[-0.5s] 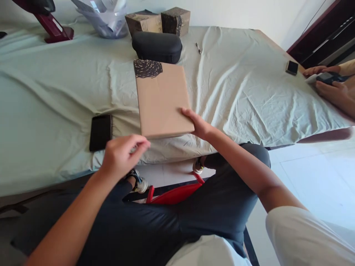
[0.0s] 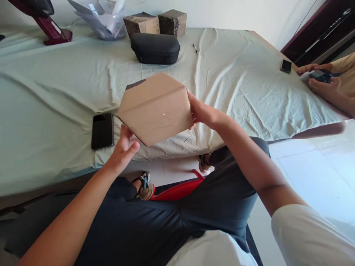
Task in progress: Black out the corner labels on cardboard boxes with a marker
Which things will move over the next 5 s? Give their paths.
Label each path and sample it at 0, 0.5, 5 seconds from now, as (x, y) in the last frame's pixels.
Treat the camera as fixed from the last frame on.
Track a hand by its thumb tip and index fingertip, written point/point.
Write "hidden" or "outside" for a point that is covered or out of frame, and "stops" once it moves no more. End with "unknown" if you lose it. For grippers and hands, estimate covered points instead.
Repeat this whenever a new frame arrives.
left hand: (136, 143)/(138, 122) (138, 154)/(138, 130) (141, 142)/(134, 138)
right hand: (185, 89)/(173, 113) (183, 110)/(185, 131) unknown

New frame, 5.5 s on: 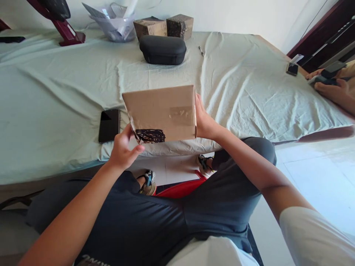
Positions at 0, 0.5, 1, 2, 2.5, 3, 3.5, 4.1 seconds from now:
cardboard box with blacked-out corner: (161, 115) (155, 122) (154, 118) (156, 113) (157, 114) (158, 115) (164, 111) hidden
black marker pen: hidden hidden hidden hidden (188, 109) (199, 111) (229, 92) (177, 124)
left hand: (147, 144)/(144, 128) (142, 140)/(139, 125) (139, 135)/(138, 123) (144, 132)/(129, 104) (145, 134)/(136, 110) (146, 134)/(135, 109) (155, 131)/(129, 102) unknown
right hand: (177, 135)/(187, 86) (174, 135)/(186, 87) (172, 136)/(185, 86) (185, 112)/(181, 105) (185, 109)/(185, 110) (199, 117)/(191, 107) (217, 82)/(204, 75) (168, 118)/(159, 113)

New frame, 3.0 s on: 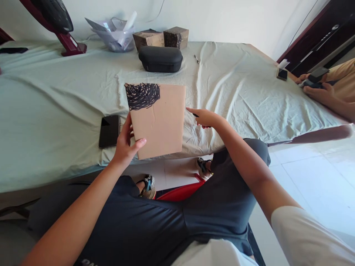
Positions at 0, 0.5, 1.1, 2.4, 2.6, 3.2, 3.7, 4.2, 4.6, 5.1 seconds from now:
cardboard box with blacked-out corner: (157, 120) (163, 116) hidden (164, 119) (166, 119) (143, 109) (146, 110) stops
black marker pen: (196, 115) (220, 99) (172, 128) (174, 119) (190, 107) (196, 104) (189, 113) (184, 110) (185, 113) (192, 113)
left hand: (145, 139)/(136, 115) (154, 135)/(129, 108) unknown
right hand: (196, 121)/(189, 112) (209, 91)/(198, 84) (166, 122)/(159, 118) (168, 114)/(165, 110) (178, 102)/(180, 99) (199, 103)/(192, 98) (195, 116)/(188, 113) (187, 112)/(181, 108) (180, 112)/(179, 109) (178, 113)/(177, 112)

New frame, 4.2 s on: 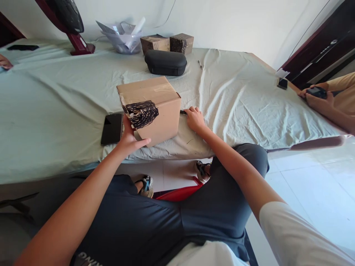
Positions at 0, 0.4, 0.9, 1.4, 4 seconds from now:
cardboard box with blacked-out corner: (150, 110) (151, 110) (151, 111) (149, 110) (172, 99)
black marker pen: (186, 112) (187, 115) (194, 115) (195, 120) (195, 120)
left hand: (152, 140)/(134, 113) (151, 139)/(136, 115) (151, 140)/(137, 115) (150, 139)/(137, 114) (147, 126)/(148, 111)
right hand: (189, 115)/(183, 111) (182, 115)/(181, 112) (180, 115)/(178, 114) (179, 122)/(174, 109) (197, 114)/(176, 120)

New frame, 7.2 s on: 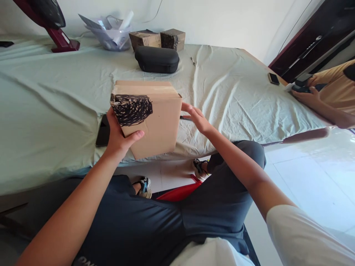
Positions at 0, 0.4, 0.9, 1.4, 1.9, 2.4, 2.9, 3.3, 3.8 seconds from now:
cardboard box with blacked-out corner: (148, 118) (141, 109) (141, 110) (144, 107) (148, 105) (151, 102) (149, 104) (148, 106) hidden
black marker pen: (187, 118) (179, 115) (186, 110) (206, 96) (167, 125) (168, 114) (192, 113) (186, 107) (191, 115)
left hand: (143, 133)/(121, 107) (139, 119)/(116, 101) (138, 120)/(117, 100) unknown
right hand: (183, 112)/(174, 104) (178, 117)/(178, 117) (187, 124)/(181, 108) (193, 93)/(196, 91) (163, 124)/(160, 124) (165, 120)/(163, 118) (182, 117)/(183, 119) (183, 109)/(183, 104) (190, 120)/(188, 115)

